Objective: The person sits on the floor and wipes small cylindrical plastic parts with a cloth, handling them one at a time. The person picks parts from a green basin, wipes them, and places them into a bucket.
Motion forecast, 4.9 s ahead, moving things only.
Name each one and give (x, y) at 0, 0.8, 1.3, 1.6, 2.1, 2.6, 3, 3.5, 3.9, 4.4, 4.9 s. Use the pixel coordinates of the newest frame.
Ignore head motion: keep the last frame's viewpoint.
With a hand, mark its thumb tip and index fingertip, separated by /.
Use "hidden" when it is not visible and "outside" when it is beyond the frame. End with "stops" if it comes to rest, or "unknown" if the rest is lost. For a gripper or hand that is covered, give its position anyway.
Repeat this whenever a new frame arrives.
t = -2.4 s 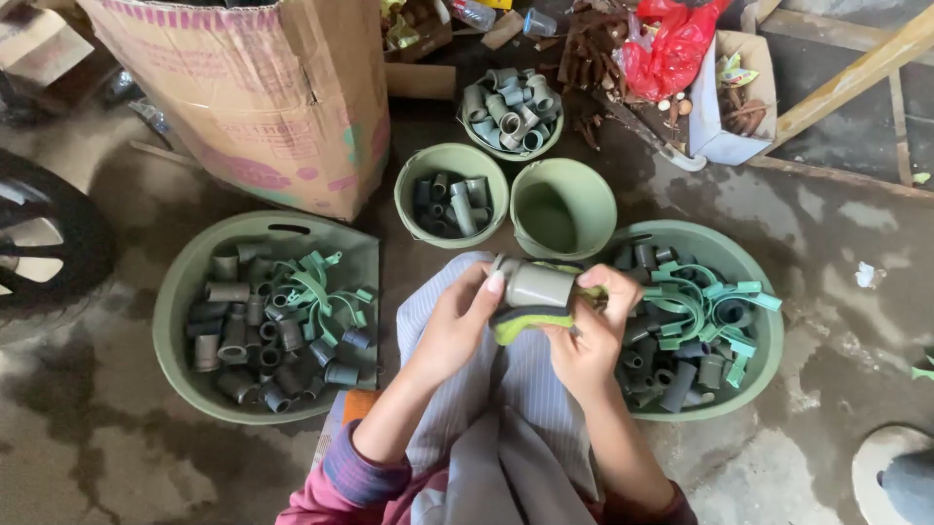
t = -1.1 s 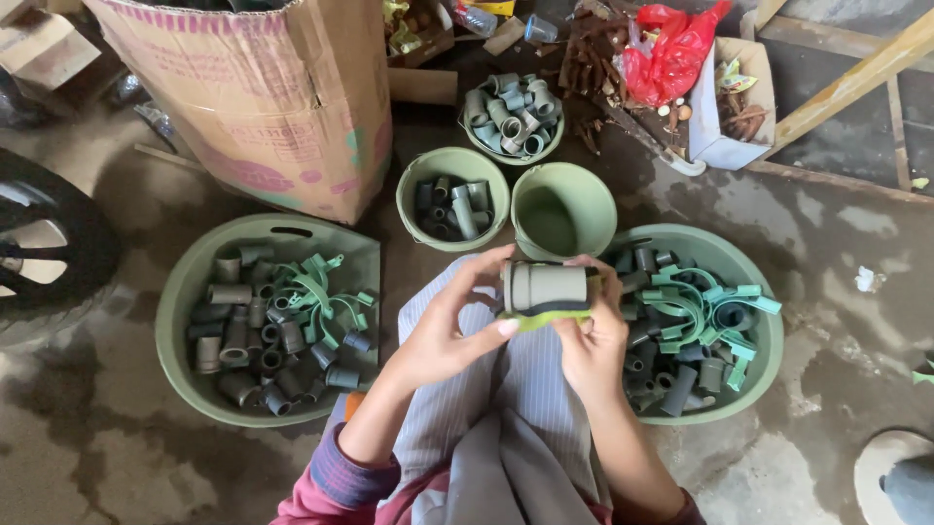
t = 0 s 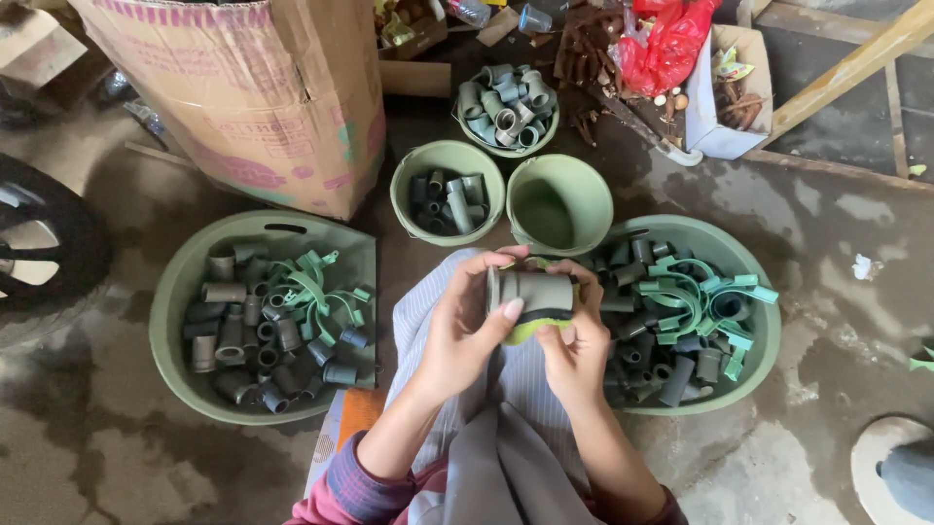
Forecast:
green and dark grey cloth: (537, 321) (523, 312) (535, 286) (529, 291) (530, 294) (541, 289) (553, 283) (541, 274) (542, 262) (546, 269) (549, 271)
grey flanged pipe fitting: (531, 292) (472, 276) (495, 286) (497, 306) (506, 298) (498, 333) (523, 298) (533, 300) (536, 293) (522, 297) (530, 301)
left hand: (520, 305)/(511, 260) (418, 278)/(492, 227) (462, 273)/(488, 237) (466, 257)/(497, 254) (494, 280)/(498, 247) (486, 273)/(516, 254) (496, 283)/(515, 243) (540, 333)/(530, 276) (516, 278)/(528, 282) (529, 332)/(540, 311) (537, 323)/(528, 279)
right hand: (535, 320)/(535, 292) (526, 305)/(514, 291) (518, 314)/(550, 261) (510, 322)/(524, 299) (511, 314)/(543, 279) (514, 365)/(552, 305) (534, 311)/(578, 282) (570, 296)/(597, 286) (549, 324)/(596, 323) (560, 302)/(590, 289) (561, 301)/(593, 276)

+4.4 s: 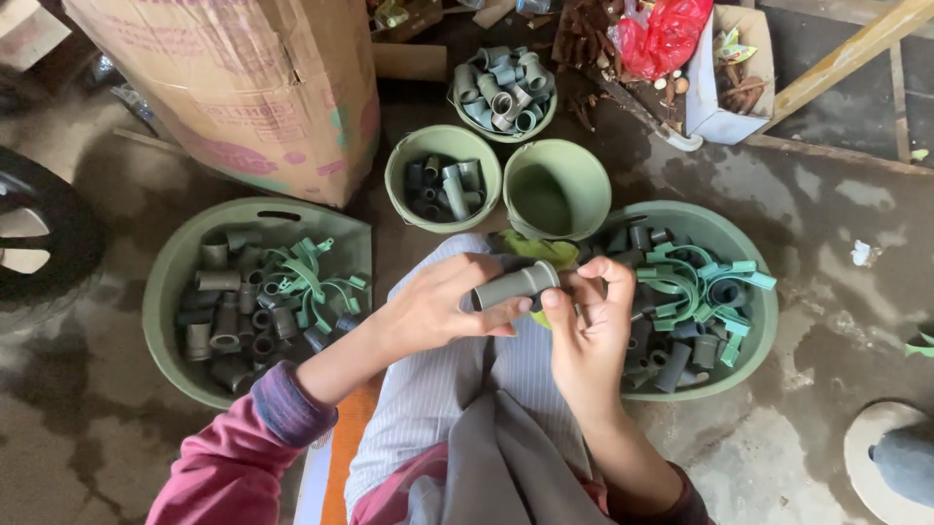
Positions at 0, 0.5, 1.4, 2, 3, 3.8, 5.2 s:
green and dark grey cloth: (540, 258) (542, 260) (534, 273) (536, 274) (567, 263) (525, 278) (566, 259)
grey flanged pipe fitting: (514, 287) (523, 290) (485, 294) (488, 269) (465, 273) (495, 288) (494, 275)
left hand: (521, 322)/(532, 301) (529, 313)/(521, 268) (483, 284)/(499, 278) (494, 255)/(498, 249) (501, 289)/(481, 231) (485, 285)/(494, 265) (437, 254)/(446, 240)
right hand: (553, 292)/(584, 278) (555, 291)/(588, 265) (528, 279)/(510, 258) (527, 291)/(520, 265) (637, 264)/(642, 221) (517, 273)/(526, 232) (625, 230)/(567, 207)

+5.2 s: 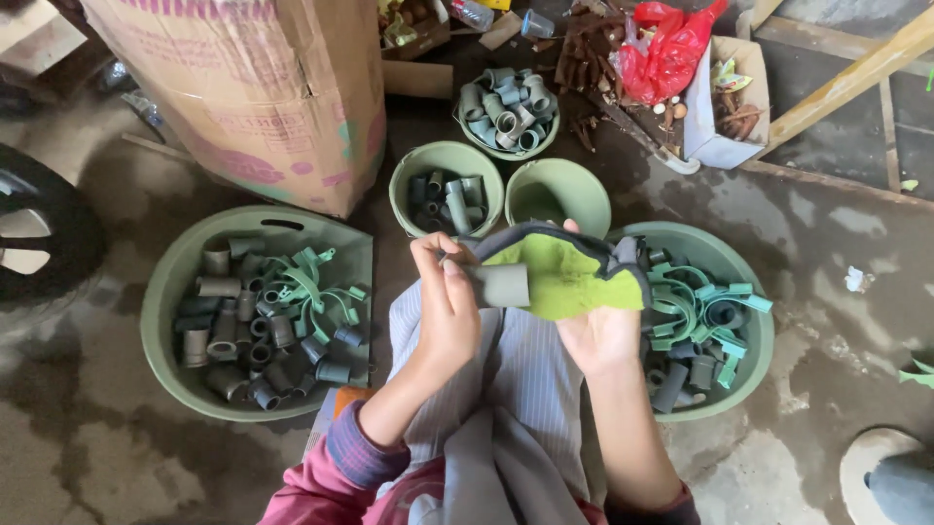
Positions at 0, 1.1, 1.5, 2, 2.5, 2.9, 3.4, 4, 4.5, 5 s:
green and dark grey cloth: (569, 273) (554, 299) (522, 286) (551, 298) (519, 333) (538, 297) (502, 301) (526, 290) (554, 282) (501, 262)
grey flanged pipe fitting: (499, 286) (498, 299) (519, 306) (511, 296) (497, 278) (490, 297) (485, 278) (492, 295) (502, 297) (527, 320)
left hand: (443, 264)/(453, 250) (451, 274)/(468, 262) (496, 282)/(509, 285) (478, 284)/(517, 265) (486, 273)/(512, 246) (460, 271)/(511, 244) (465, 261)/(496, 236) (466, 276)/(495, 244) (470, 256)/(510, 255) (507, 334)/(521, 244)
right hand: (628, 246)/(571, 222) (577, 273)/(557, 249) (485, 333)/(535, 246) (537, 285)/(541, 282) (516, 328)/(517, 272) (550, 270)/(570, 269) (489, 319)/(477, 275) (514, 299)/(517, 271) (581, 301)/(579, 242) (553, 278)/(552, 243)

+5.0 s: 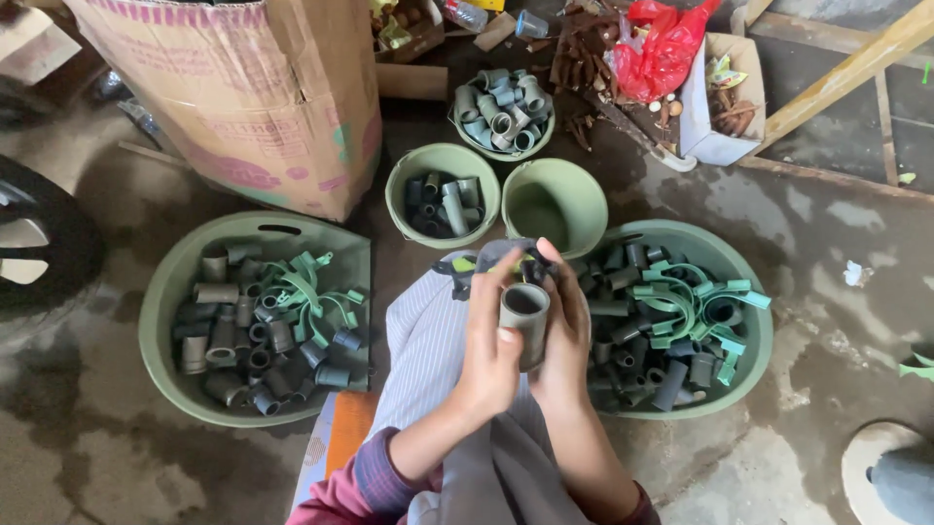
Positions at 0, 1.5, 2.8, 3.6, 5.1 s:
green and dark grey cloth: (496, 264) (517, 270) (509, 289) (543, 279) (535, 289)
grey flanged pipe fitting: (522, 322) (503, 291) (496, 281) (504, 294) (510, 285)
left hand: (500, 338)/(515, 246) (496, 279)/(503, 268) (471, 265)/(488, 264) (473, 271)/(483, 258) (500, 290)/(498, 277)
right hand: (548, 279)/(546, 244) (529, 296)/(545, 251) (498, 305)/(531, 249) (524, 283)/(525, 269) (516, 280)/(518, 267)

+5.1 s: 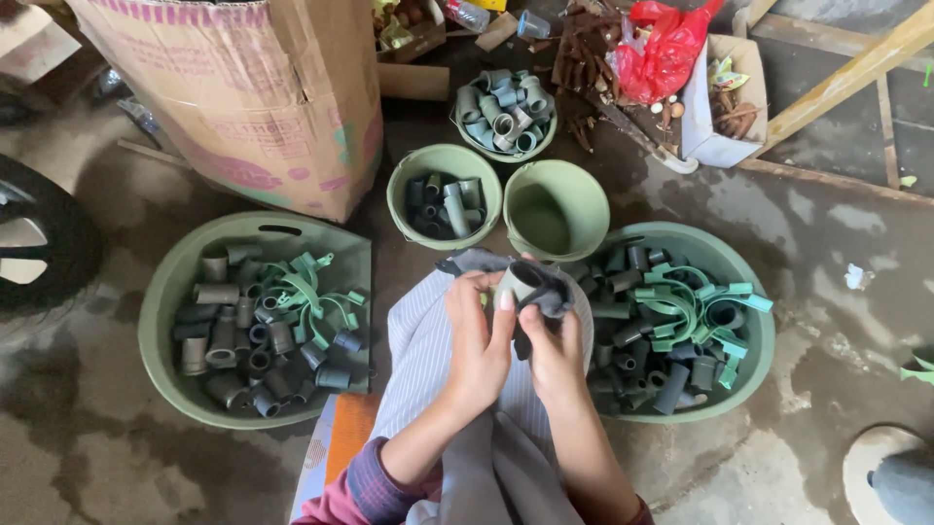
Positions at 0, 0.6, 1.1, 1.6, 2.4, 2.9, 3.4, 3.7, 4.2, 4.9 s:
green and dark grey cloth: (540, 296) (539, 306) (501, 328) (507, 317) (519, 303) (512, 283) (491, 227) (489, 213) (468, 222) (383, 256)
grey flanged pipe fitting: (515, 292) (508, 293) (482, 278) (474, 281) (479, 277) (452, 252) (441, 185) stops
left hand: (505, 296)/(502, 283) (471, 288)/(509, 254) (468, 254)/(511, 249) (453, 277)/(473, 236) (446, 265)/(474, 239) (420, 238)/(442, 208) (421, 179)/(417, 169) (430, 173)/(423, 176) (434, 211)/(419, 182) (343, 321)/(344, 316)
right hand: (521, 287)/(523, 274) (517, 316)/(539, 260) (466, 355)/(480, 313) (486, 326)/(504, 277) (514, 291)/(503, 311) (506, 244)/(509, 247) (475, 209)/(475, 154) (472, 200)/(465, 185) (450, 203)/(456, 197) (365, 251)/(348, 234)

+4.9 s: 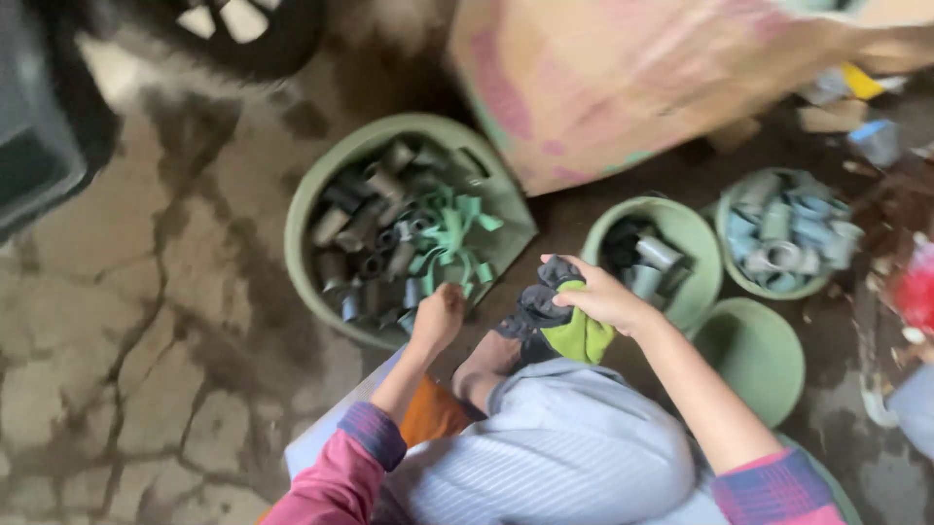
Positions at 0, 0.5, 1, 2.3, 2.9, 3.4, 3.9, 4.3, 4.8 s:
green and dark grey cloth: (565, 316) (455, 329) (454, 325) outside outside outside outside outside outside
blue-grey pipe fitting: hidden hidden (397, 316) outside outside outside outside outside outside
left hand: (458, 300)/(461, 293) (414, 337)/(397, 314) (406, 319)/(398, 316) outside outside outside outside outside outside
right hand: (554, 300)/(547, 259) (437, 334)/(429, 297) (438, 325)/(436, 295) outside outside outside outside outside outside

